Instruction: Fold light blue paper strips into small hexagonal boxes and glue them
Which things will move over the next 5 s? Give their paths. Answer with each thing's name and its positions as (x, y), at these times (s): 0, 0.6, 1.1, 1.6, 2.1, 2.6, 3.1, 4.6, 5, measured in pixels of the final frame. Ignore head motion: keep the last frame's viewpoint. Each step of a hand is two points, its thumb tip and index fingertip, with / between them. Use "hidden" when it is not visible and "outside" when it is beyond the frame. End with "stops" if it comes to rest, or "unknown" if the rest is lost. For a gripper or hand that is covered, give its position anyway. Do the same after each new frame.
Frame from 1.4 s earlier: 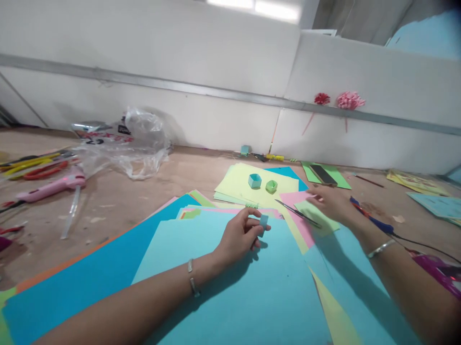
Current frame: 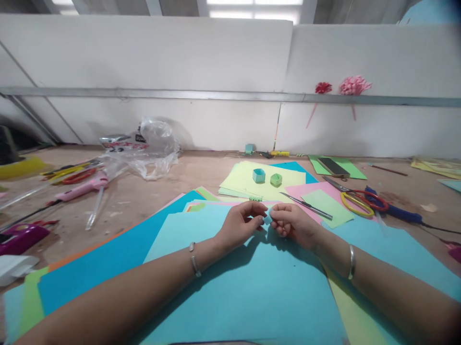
red and yellow handled scissors: (352, 196) (352, 196) (352, 196) (352, 196) (352, 196) (352, 196) (352, 196) (344, 189) (312, 185)
small light blue paper piece: (268, 217) (266, 217) (266, 216) (267, 216) (267, 219) (264, 221) (265, 227) (251, 197) (255, 203)
left hand: (266, 219)/(267, 213) (265, 222)/(267, 213) (257, 222)/(268, 219) (265, 221)/(262, 217) (264, 224)/(262, 225) (263, 223)/(262, 224) (266, 228)/(266, 232) (258, 201)/(254, 204) (260, 199)/(258, 207)
right hand: (267, 214)/(273, 218) (267, 215)/(272, 219) (266, 219)/(272, 222) (272, 216)/(277, 221) (273, 218)/(275, 224) (271, 225)/(268, 232) (267, 229)/(271, 231) (349, 195)/(351, 191) (333, 184)/(335, 180)

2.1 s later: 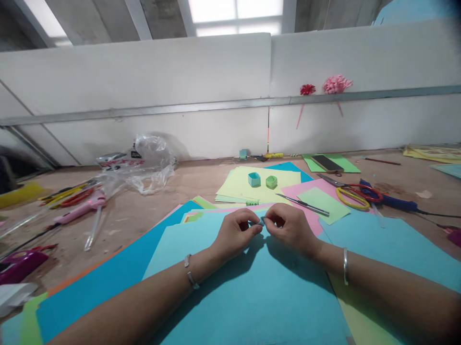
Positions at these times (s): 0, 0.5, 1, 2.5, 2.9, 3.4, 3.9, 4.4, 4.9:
red and yellow handled scissors: (348, 191) (348, 191) (348, 191) (337, 185) (305, 183) stops
small light blue paper piece: (262, 221) (260, 224) (261, 230) (245, 202) (249, 207) (249, 208) (247, 206) (249, 204) (256, 213)
blue hot glue gun: (388, 199) (388, 199) (388, 199) hidden hidden hidden (310, 179) (289, 216) (293, 221)
left hand: (261, 227)/(259, 228) (259, 226)/(259, 227) (263, 231)/(263, 235) (252, 204)/(249, 208) (253, 203)/(254, 211) (253, 207)/(250, 211) (249, 208)/(246, 206) (252, 204)/(249, 205) (262, 211)/(260, 213)
right hand: (268, 220)/(271, 226) (267, 227)/(265, 234) (264, 231)/(268, 234) (344, 189)/(346, 185) (327, 181)/(329, 176) unknown

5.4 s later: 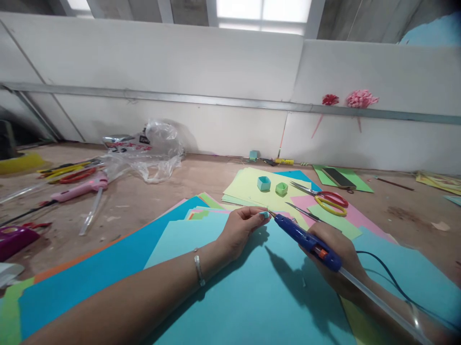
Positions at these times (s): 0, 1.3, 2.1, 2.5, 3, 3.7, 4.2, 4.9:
blue hot glue gun: (308, 242) (302, 248) (302, 245) (300, 242) (304, 251) (300, 252) stops

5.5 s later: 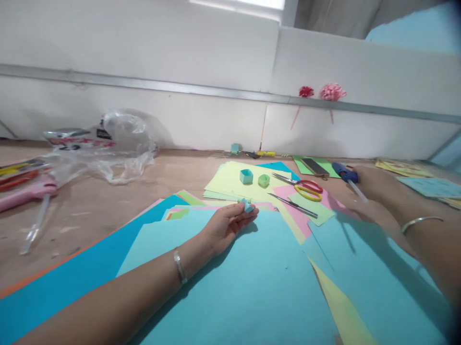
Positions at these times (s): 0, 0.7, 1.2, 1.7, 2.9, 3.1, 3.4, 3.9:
blue hot glue gun: (313, 224) (353, 206) stops
green hexagonal paper box: (264, 180) (264, 180) (262, 182) (255, 203) (248, 211) (249, 211) (249, 209) (253, 205)

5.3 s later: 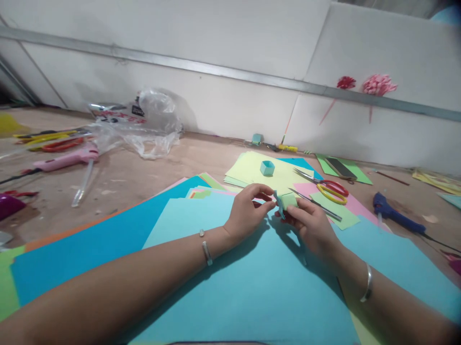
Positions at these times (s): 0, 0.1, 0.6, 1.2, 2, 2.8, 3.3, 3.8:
left hand: (273, 202)/(271, 194) (274, 204)/(275, 195) (273, 204)/(275, 203) (268, 202)/(272, 205) (275, 210)/(277, 203) (271, 204)/(277, 199) (279, 202)/(274, 186) (287, 208)/(285, 198)
right hand: (286, 206)/(280, 205) (284, 207)/(279, 207) (278, 213)/(276, 206) (277, 218)/(273, 205) (279, 210)/(278, 215) (278, 209)/(276, 215) (286, 214)/(279, 206) (284, 215)/(279, 208)

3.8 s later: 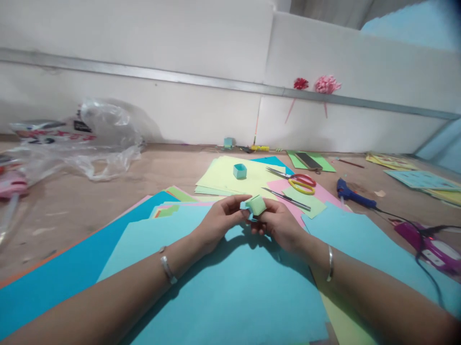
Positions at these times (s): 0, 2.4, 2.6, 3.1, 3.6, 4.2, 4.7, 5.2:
small light blue paper piece: (247, 209) (256, 226) stops
blue hot glue gun: (353, 196) (322, 166) (310, 174) (295, 190) (291, 194) (290, 194) (292, 192) (337, 188)
green hexagonal paper box: (257, 205) (245, 223) stops
small green folded paper strip: hidden (238, 196) (238, 196) (245, 183) (250, 182) (252, 184) (252, 184) (249, 180)
left hand: (253, 211)/(253, 200) (227, 207)/(239, 196) (236, 194)/(238, 189) (244, 184)/(248, 182) (254, 182)/(250, 181) (255, 187)/(251, 185) (255, 187)/(249, 185) (251, 173)/(247, 179)
right hand: (252, 218)/(248, 211) (313, 174)/(313, 170) (300, 183)/(299, 180) (285, 197)/(288, 200) (281, 202)/(284, 205) (280, 202)/(286, 206) (283, 197)/(288, 202) (326, 182)/(340, 187)

